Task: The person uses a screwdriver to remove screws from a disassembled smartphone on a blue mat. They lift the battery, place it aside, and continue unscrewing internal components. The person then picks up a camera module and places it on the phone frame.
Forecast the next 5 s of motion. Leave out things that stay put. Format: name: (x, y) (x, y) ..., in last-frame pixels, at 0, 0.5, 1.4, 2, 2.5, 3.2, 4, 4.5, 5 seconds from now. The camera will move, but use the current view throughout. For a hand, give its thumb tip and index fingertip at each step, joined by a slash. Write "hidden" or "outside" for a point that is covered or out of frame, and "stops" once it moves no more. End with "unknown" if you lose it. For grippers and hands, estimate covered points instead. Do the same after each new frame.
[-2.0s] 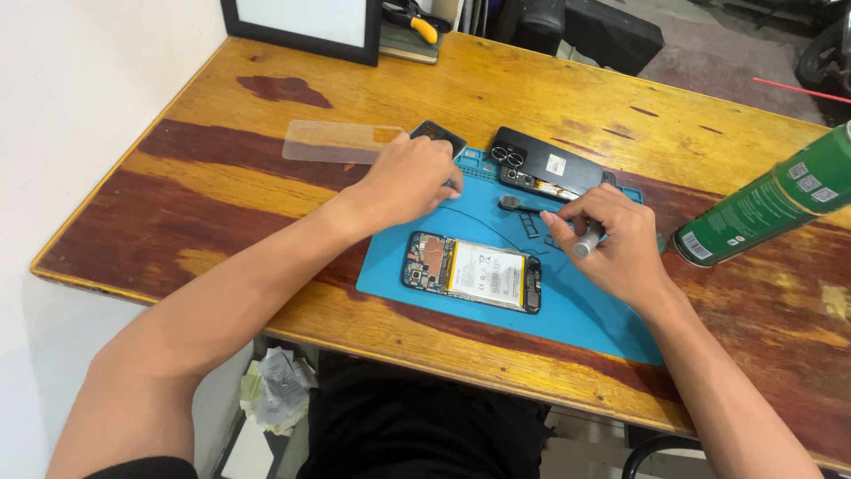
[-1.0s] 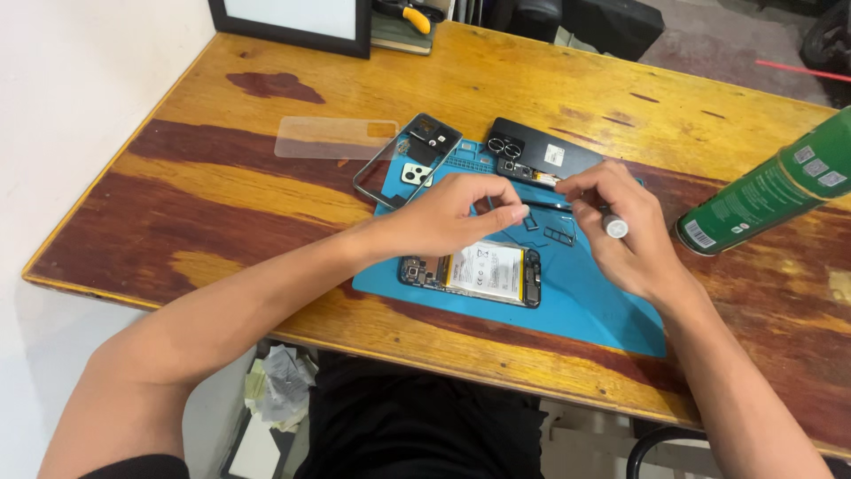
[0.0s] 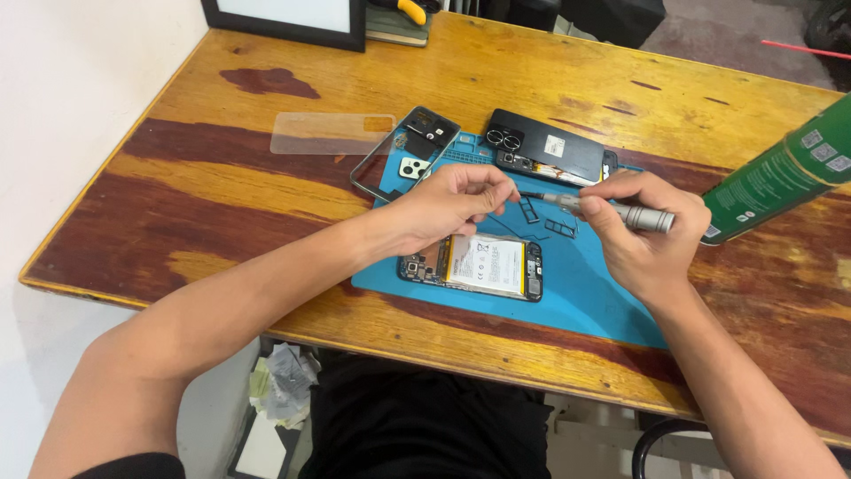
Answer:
silver precision screwdriver: (605, 210) (599, 209) (573, 203) (560, 211) (557, 211) (595, 190) (653, 146) (651, 143) (636, 151)
phone mid-frame with black top plate: (404, 156) (404, 156) (404, 156) (404, 156) (404, 156) (404, 156) (411, 158) (419, 168) (418, 162)
left hand: (513, 191)/(519, 204) (515, 198)/(518, 211) (537, 293)/(538, 264) (534, 298)/(537, 269) (532, 297)/(534, 265) (523, 240)/(517, 229) (440, 152)/(423, 100) (406, 138)/(409, 89) (400, 129)/(395, 83)
right hand: (583, 196)/(591, 193) (576, 196)/(584, 198) (548, 209)/(602, 164) (535, 229)/(575, 175) (532, 229)/(574, 178) (579, 195)/(653, 163) (639, 147)/(693, 123) (629, 146)/(677, 118) (616, 152)/(652, 120)

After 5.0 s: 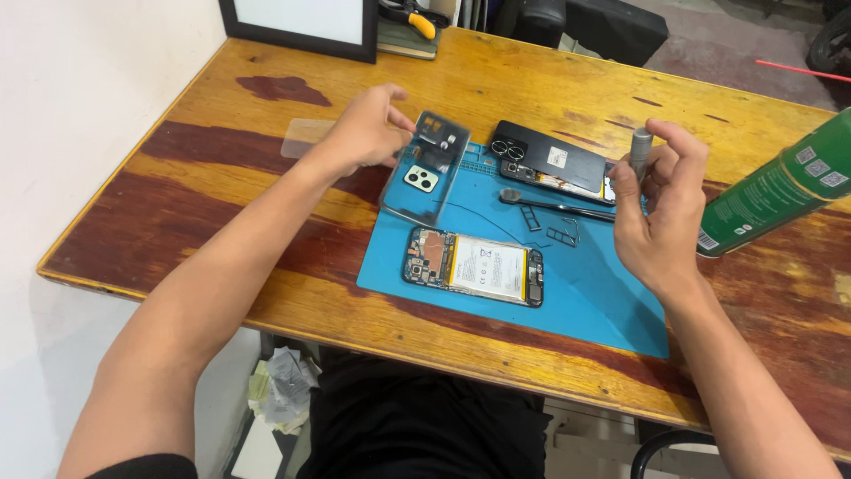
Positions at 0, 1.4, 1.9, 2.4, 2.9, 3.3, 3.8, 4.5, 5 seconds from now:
silver precision screwdriver: (638, 162) (617, 183) (617, 183) (600, 220) (522, 308) (504, 312) (495, 312) (493, 306) (494, 302)
phone mid-frame with black top plate: (425, 169) (453, 187) (457, 151) (474, 220) (470, 263) (471, 261) (468, 263) (469, 257) (468, 248)
left hand: (409, 137)/(405, 93) (415, 152)/(468, 145) (400, 172)/(426, 112) (406, 235)/(438, 180) (410, 278)/(442, 217) (410, 282)/(451, 218) (409, 287)/(450, 225) (411, 281)/(449, 221) (412, 275)/(449, 215)
right hand: (619, 164)/(653, 133) (599, 179)/(617, 143) (599, 178)/(619, 143) (569, 208)/(569, 204) (480, 320)/(468, 270) (478, 308)/(470, 270) (465, 312)/(462, 279) (468, 300)/(463, 275) (469, 294)/(463, 269)

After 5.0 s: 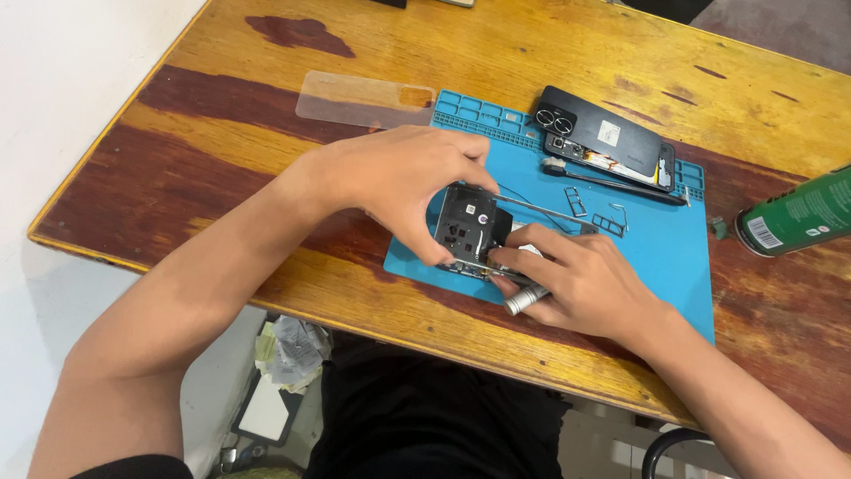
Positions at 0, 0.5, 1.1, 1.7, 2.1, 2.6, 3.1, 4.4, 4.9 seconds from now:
silver precision screwdriver: (528, 297) (528, 304) (526, 291) (531, 288) (529, 284) (525, 283) (520, 287) (504, 290) (499, 291)
right hand: (500, 286)/(496, 258) (502, 294)/(494, 263) (497, 283)/(492, 255) (497, 288)/(490, 257) (498, 281)/(492, 253) (499, 290)/(486, 255) (499, 295)/(479, 263) (497, 305)/(481, 268) (494, 305)/(483, 267)

